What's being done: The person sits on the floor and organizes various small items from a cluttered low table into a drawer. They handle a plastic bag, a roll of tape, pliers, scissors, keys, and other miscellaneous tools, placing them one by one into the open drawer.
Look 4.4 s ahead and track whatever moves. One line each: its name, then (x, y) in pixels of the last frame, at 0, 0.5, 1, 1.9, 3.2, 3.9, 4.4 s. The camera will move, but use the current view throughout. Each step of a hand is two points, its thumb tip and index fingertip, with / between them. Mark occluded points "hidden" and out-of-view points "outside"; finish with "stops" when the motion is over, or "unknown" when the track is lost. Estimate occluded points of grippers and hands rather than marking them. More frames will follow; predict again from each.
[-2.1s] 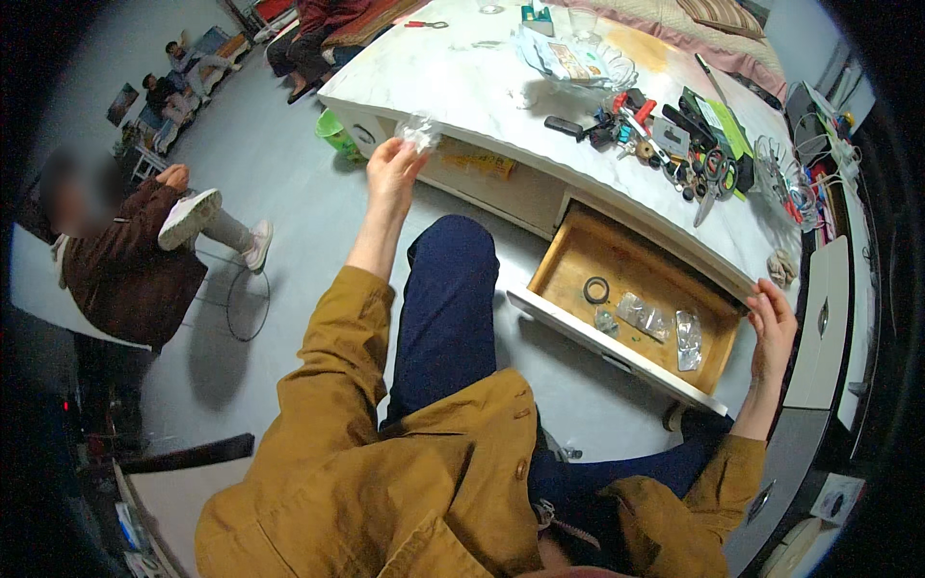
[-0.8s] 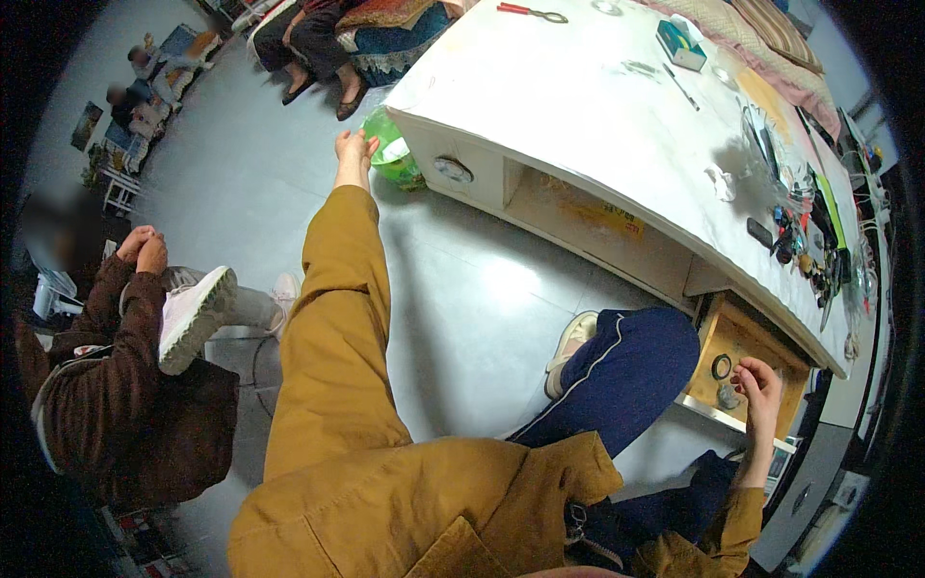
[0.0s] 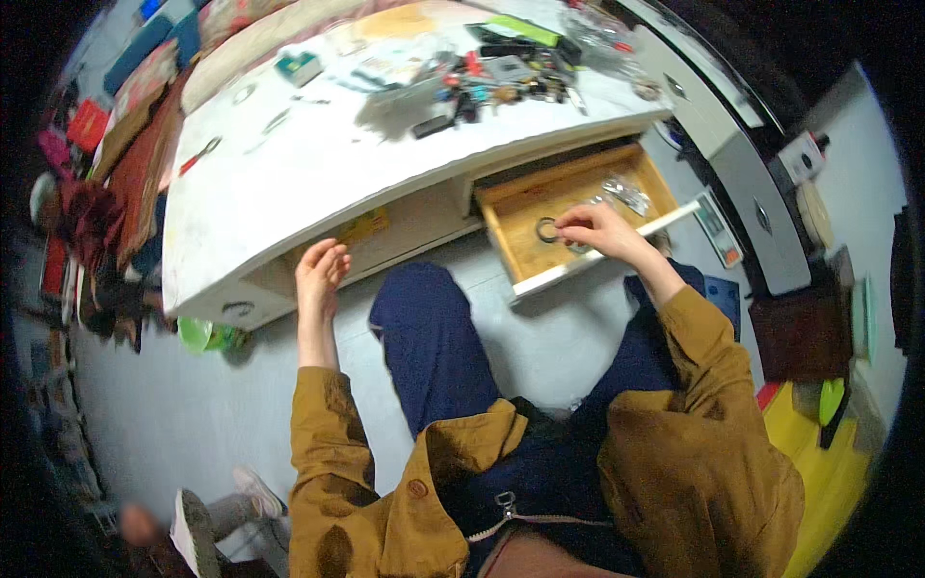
small black clip-like tool: hidden hidden hidden hidden (528, 112) (565, 232) (565, 232)
left hand: (332, 248)/(334, 241) (513, 103)/(513, 101) (589, 169)/(578, 165) (585, 173)/(571, 167) (573, 162)/(559, 154) (564, 163)/(549, 157) (556, 150)/(542, 144)
right hand: (565, 234)/(560, 229) (656, 200)/(649, 195) (543, 104)/(534, 95) (554, 236)/(553, 234) (538, 114)/(530, 127) (529, 124)/(526, 125) (512, 80)/(509, 74)

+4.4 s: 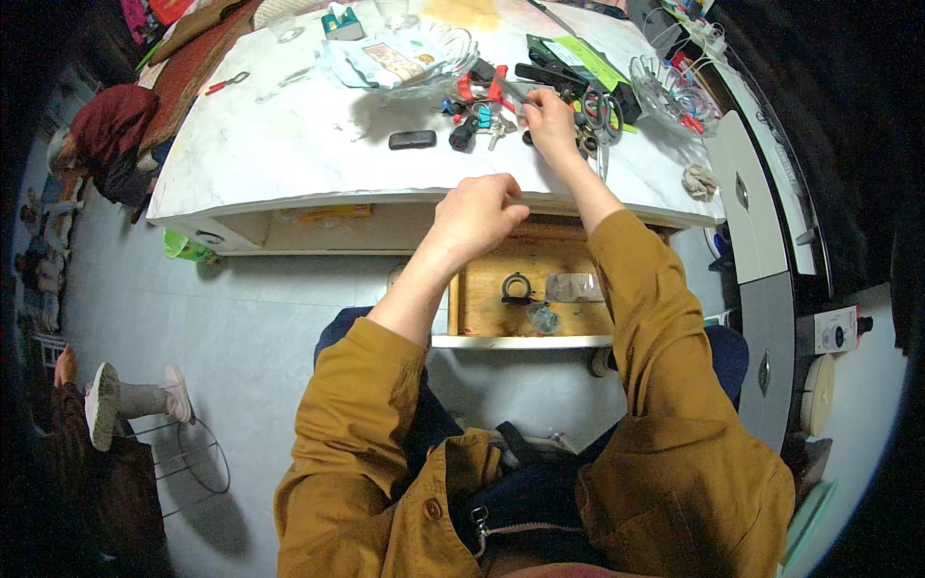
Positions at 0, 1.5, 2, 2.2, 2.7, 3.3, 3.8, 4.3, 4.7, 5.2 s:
gray marker pen: (520, 95) hidden (634, 159) stops
red-handled hand gripper: (483, 88) (540, 73) (556, 149) (558, 145) (574, 168) (548, 243) (496, 259) (504, 263) stops
square wall switch plate: (541, 99) (541, 99) (541, 99) (541, 99) (541, 99) (541, 99) (541, 99) (541, 99) (537, 89) (528, 133)
left hand: (522, 211)/(512, 197) (511, 183)/(499, 166) (507, 139)/(511, 136) (511, 141)/(518, 141) (538, 196)/(515, 194) (492, 159)/(484, 156) (524, 205)/(513, 200) (528, 210)/(517, 204) (527, 199)/(514, 192) (552, 162)/(504, 109)
right hand: (528, 108)/(529, 101) (553, 75)/(546, 70) (572, 125)/(552, 120) (556, 138)/(537, 111) (549, 160)/(536, 147) (537, 236)/(523, 236) (491, 276)/(502, 243) (543, 121)/(540, 115) (544, 92)/(545, 80) (543, 130)/(523, 118)

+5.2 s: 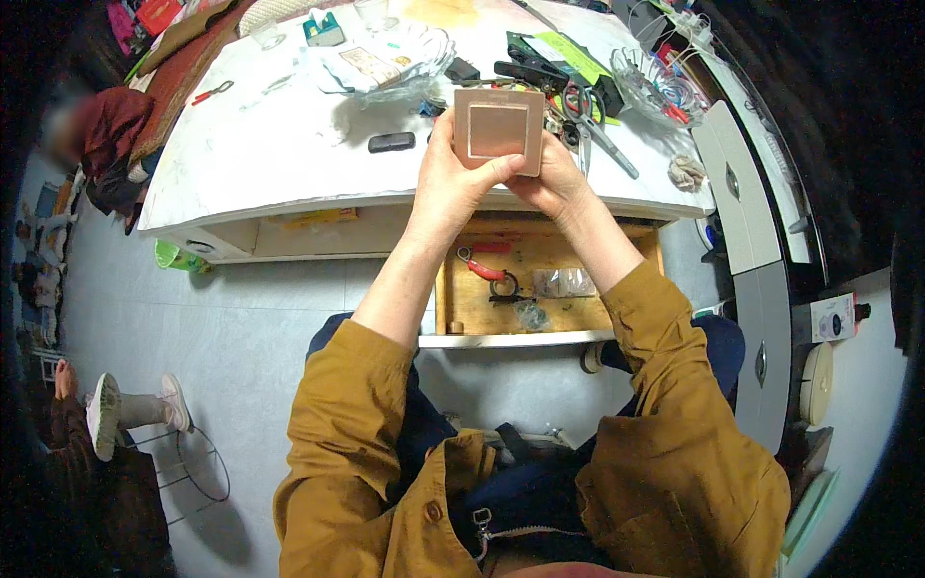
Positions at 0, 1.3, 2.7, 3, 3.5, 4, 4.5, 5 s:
square wall switch plate: (497, 131) (574, 192) (658, 95) hidden hidden hidden hidden hidden
large gray-handled scissors: (582, 116) (582, 116) (582, 116) (582, 116) (582, 116) (582, 116) (584, 126) (615, 178)
left hand: (523, 158)/(475, 108) (549, 207)/(526, 158) (511, 215)/(509, 179) (519, 225)/(515, 199) (525, 233)/(521, 207) (530, 232)/(522, 210) (523, 230)/(520, 207) (499, 204)/(493, 182)
right hand: (515, 128)/(495, 116) (556, 188)/(535, 172) (671, 102)/(662, 84) (646, 103)/(642, 86) (585, 123)/(575, 111) (595, 125)/(602, 112) (577, 142)/(594, 112) (623, 200)/(611, 196)

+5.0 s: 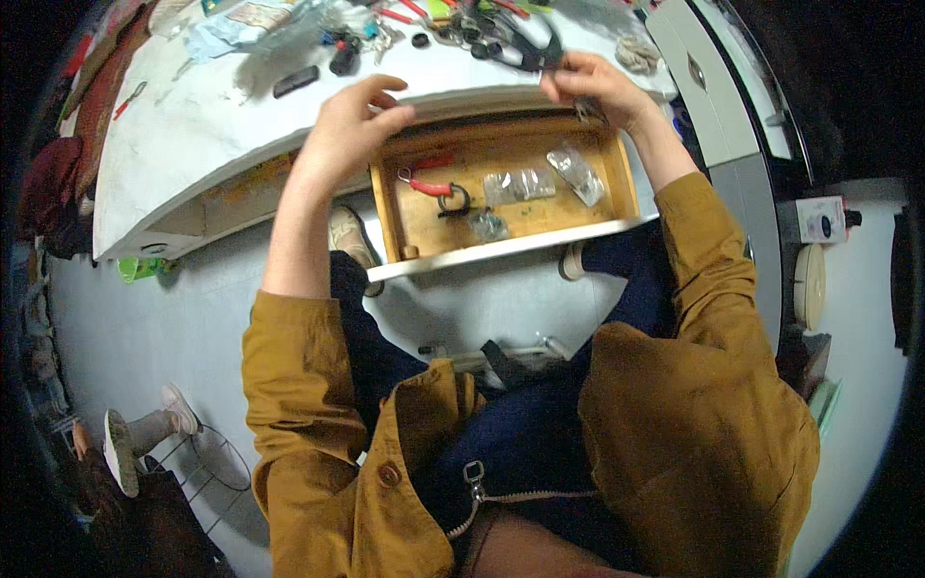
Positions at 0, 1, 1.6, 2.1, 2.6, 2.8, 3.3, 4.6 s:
large gray-handled scissors: (538, 55) (492, 160) (486, 154) stops
red bottle opener: hidden (509, 0) (509, 0) outside outside outside outside (522, 167)
left hand: (409, 111)/(403, 90) (422, 129)/(416, 106) (435, 137)/(429, 112) (444, 137)/(437, 113) (443, 139)/(435, 115) (444, 141)/(438, 117) (453, 139)/(446, 117) (450, 144)/(443, 122)
right hand: (560, 83)/(547, 82) (521, 183)/(513, 172) (486, 130)/(485, 121) (513, 9)/(514, 1) outside/(539, 0) outside (527, 3)/outside (485, 57)/(481, 53)

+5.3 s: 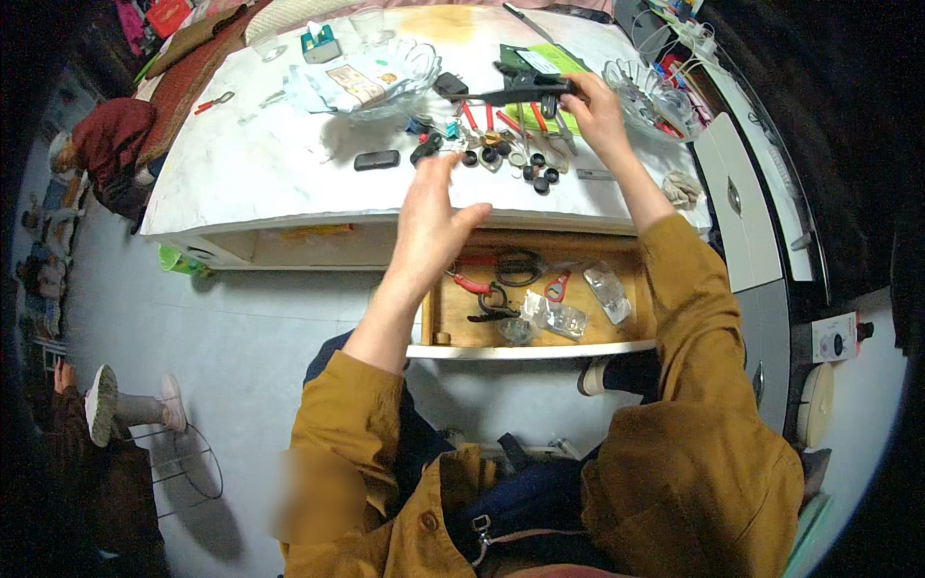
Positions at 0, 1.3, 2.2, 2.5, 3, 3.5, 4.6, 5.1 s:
black gun-shaped tool: (532, 91) (547, 285) (567, 272) (574, 272) (590, 272) stops
red-handled pliers: (549, 124) (549, 124) (549, 124) (549, 124) (549, 124) (544, 127) (537, 89) (597, 179)
folding metal tool: hidden hidden hidden (492, 100) (492, 100) (492, 100) (504, 95) (564, 174)
left hand: (484, 211)/(461, 158) (538, 301)/(540, 257) (552, 301)/(548, 274) (500, 300)/(493, 268) (515, 286)/(509, 251) (514, 278)/(510, 244) (512, 251)/(503, 220) (466, 184)/(429, 122)
right hand: (563, 100)/(563, 82) (559, 314)/(543, 278) (603, 298)/(601, 280) (550, 264)/(543, 258) (548, 150)/(549, 146) (570, 146)/(574, 139) (538, 114)/(544, 112) (584, 209)/(573, 188)

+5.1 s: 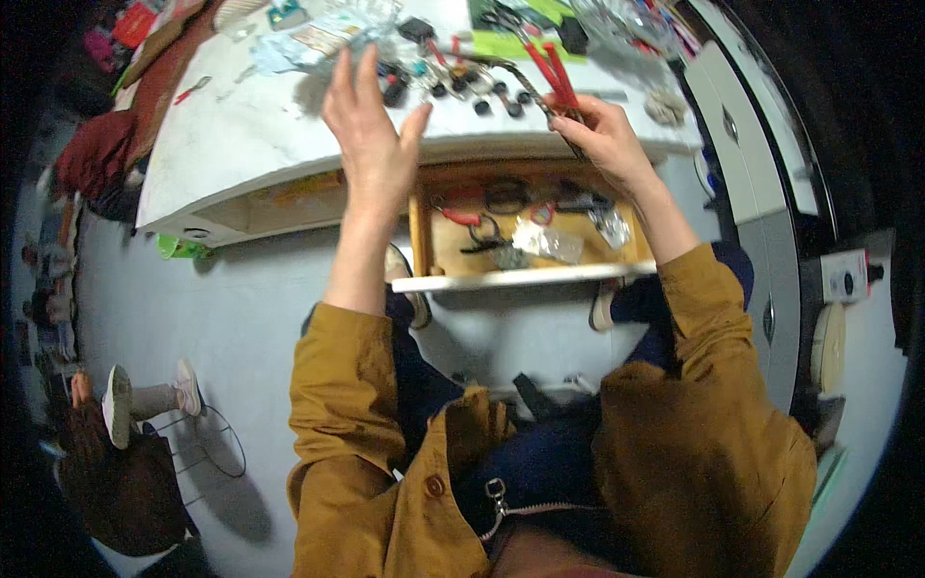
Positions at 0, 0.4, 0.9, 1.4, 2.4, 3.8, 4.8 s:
red-handled pliers: (555, 79) (588, 143) (547, 175) (580, 221) (582, 232) stops
folding metal tool: (520, 79) (556, 164) (544, 174) (567, 207) (595, 249) stops
keys with blue tag: (422, 72) (422, 72) (422, 72) (422, 72) (422, 72) (411, 47) (390, 75)
left hand: (427, 106)/(379, 51) (506, 164)/(496, 130) (535, 180)/(533, 177) (505, 197)/(493, 155) (525, 207)/(517, 168) (509, 211)/(502, 179) (425, 108)/(400, 100)
right hand: (555, 121)/(544, 103) (579, 189)/(569, 168) (550, 206)/(531, 175) (587, 237)/(585, 214) (533, 36)/(534, 31) (420, 41)/(424, 43) (415, 64)/(411, 61)

